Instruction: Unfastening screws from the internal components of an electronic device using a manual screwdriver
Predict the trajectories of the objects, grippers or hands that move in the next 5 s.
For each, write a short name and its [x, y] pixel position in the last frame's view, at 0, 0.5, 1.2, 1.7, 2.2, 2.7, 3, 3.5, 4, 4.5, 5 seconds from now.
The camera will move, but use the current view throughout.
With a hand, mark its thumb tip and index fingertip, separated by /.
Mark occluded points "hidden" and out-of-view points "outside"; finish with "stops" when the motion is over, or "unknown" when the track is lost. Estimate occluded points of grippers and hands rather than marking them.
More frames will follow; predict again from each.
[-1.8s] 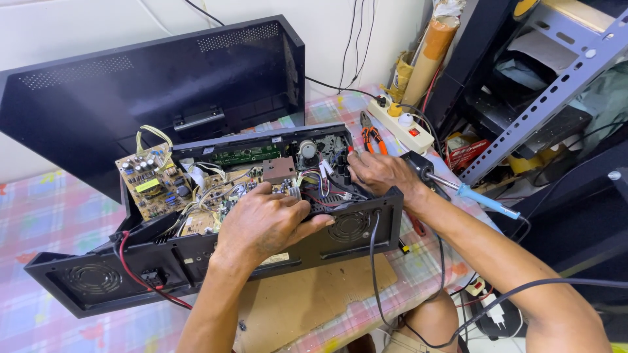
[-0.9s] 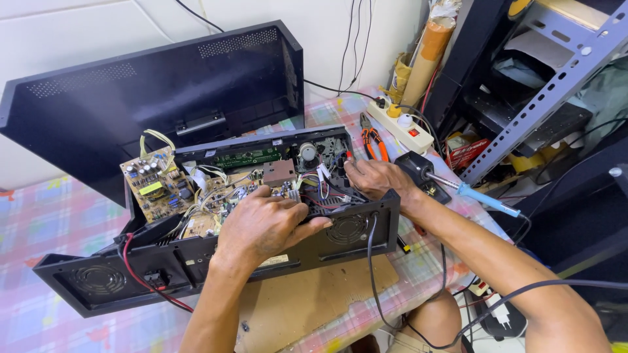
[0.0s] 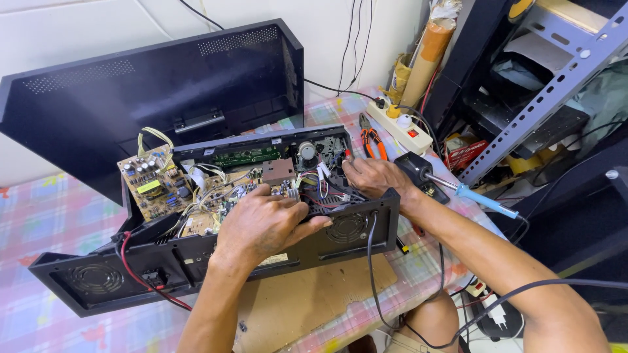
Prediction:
open black electronic device chassis: [235, 218] [236, 219] [254, 225] stops
screwdriver with translucent handle and red collar: [348, 154] [349, 155] [394, 181] [388, 193] [400, 182] [348, 209] [341, 207] [342, 202] [343, 203] [343, 199] [347, 199]
left hand: [326, 219]/[296, 225] [324, 222]/[294, 229] [327, 294]/[300, 290] [327, 298]/[294, 286] [346, 207]/[344, 181] [339, 195]/[345, 173] [341, 192]/[342, 165] [353, 209]/[349, 178] [356, 206]/[354, 175] [361, 206]/[357, 177] [364, 206]/[358, 179]
right hand: [349, 173]/[344, 161] [352, 177]/[346, 165] [405, 190]/[405, 182] [418, 212]/[404, 197] [395, 209]/[394, 194] [352, 230]/[346, 221] [338, 219]/[334, 212] [339, 225]/[332, 217] [338, 228]/[332, 217] [343, 222]/[336, 213] [347, 220]/[341, 215]

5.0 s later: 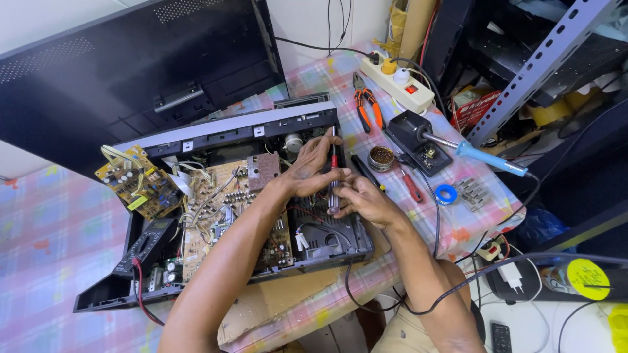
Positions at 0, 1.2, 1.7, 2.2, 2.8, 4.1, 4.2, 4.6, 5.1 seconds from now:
left hand: [349, 173]/[344, 144] [330, 155]/[330, 127] [329, 157]/[328, 130] [329, 156]/[329, 130] [331, 155]/[329, 129] stops
right hand: [335, 189]/[330, 184] [323, 181]/[321, 172] [321, 183]/[318, 173] [322, 183]/[319, 173] [323, 184]/[320, 173] [325, 182]/[321, 171] [323, 180]/[319, 170] [331, 178]/[327, 169] [332, 178]/[327, 170]

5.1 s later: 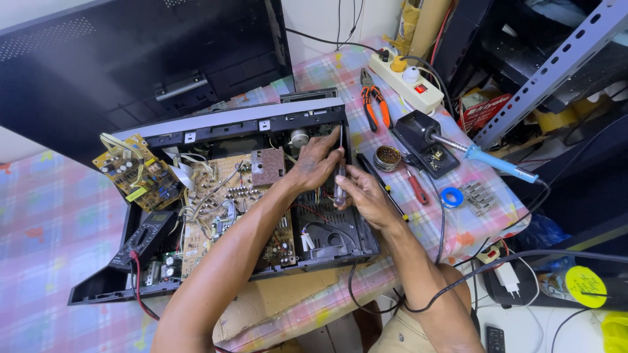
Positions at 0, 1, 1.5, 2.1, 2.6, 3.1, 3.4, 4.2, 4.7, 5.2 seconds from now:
left hand: [340, 150]/[338, 127] [350, 157]/[338, 126] stops

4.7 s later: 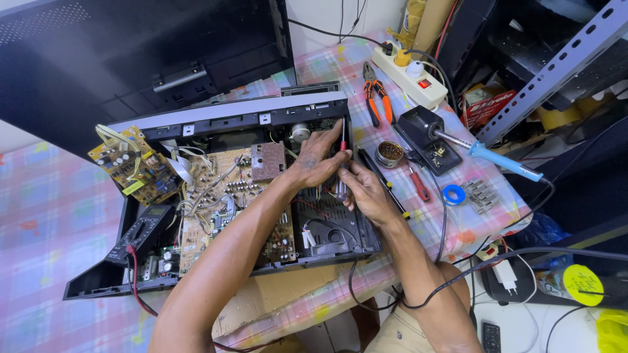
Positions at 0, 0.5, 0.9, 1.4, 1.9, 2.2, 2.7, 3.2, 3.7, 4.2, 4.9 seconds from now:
screwdriver with translucent handle and red collar: [343, 154] [343, 154] [343, 155] [344, 154] [346, 153] [346, 153] [347, 154] [414, 150] [423, 143] [411, 142] [382, 150]
multicolored wire bundle with white connectors: hidden hidden hidden hidden hidden hidden hidden hidden [323, 176] [317, 155] [308, 151]
left hand: [350, 154]/[341, 120] [349, 155]/[340, 121] [350, 155]/[340, 122] [351, 154]/[341, 122] [352, 155]/[341, 122] [353, 155]/[340, 124] [350, 154]/[338, 124] [343, 157]/[348, 131] [330, 171]/[336, 169] [296, 191]/[294, 187] [308, 140]/[307, 140]
right hand: [340, 169]/[334, 162] [340, 170]/[334, 166] [341, 169]/[334, 168] [342, 166]/[337, 168] [343, 166]/[339, 158] [345, 165]/[339, 155] [346, 164]/[341, 154] [416, 166]/[406, 150] [425, 162]/[409, 142] [415, 163]/[400, 141] [385, 174]/[380, 145]

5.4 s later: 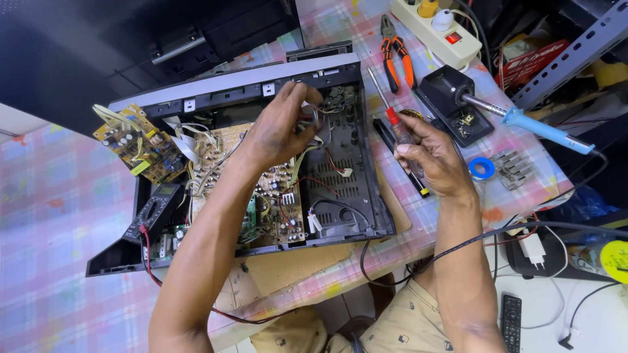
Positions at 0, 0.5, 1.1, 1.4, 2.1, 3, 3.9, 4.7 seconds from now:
screwdriver with translucent handle and red collar: [395, 122] [390, 131] [398, 123] [408, 120] [402, 105] [381, 124] [394, 124] [537, 139]
multicolored wire bundle with white connectors: [316, 115] [306, 91] [333, 110] [335, 131] [354, 137] stops
left hand: [320, 129]/[320, 102] [301, 90]/[282, 56] [338, 123]/[309, 60] [337, 118]/[325, 76] [311, 154]/[348, 105] [314, 137]/[327, 134] [314, 172]/[314, 124] [314, 175]/[315, 132]
right hand: [399, 148]/[394, 116] [400, 157]/[387, 125] [400, 151]/[390, 122] [407, 146]/[399, 116] [408, 130]/[407, 116] [380, 124]/[379, 122] [395, 125]/[391, 122] [564, 139]/[547, 132]

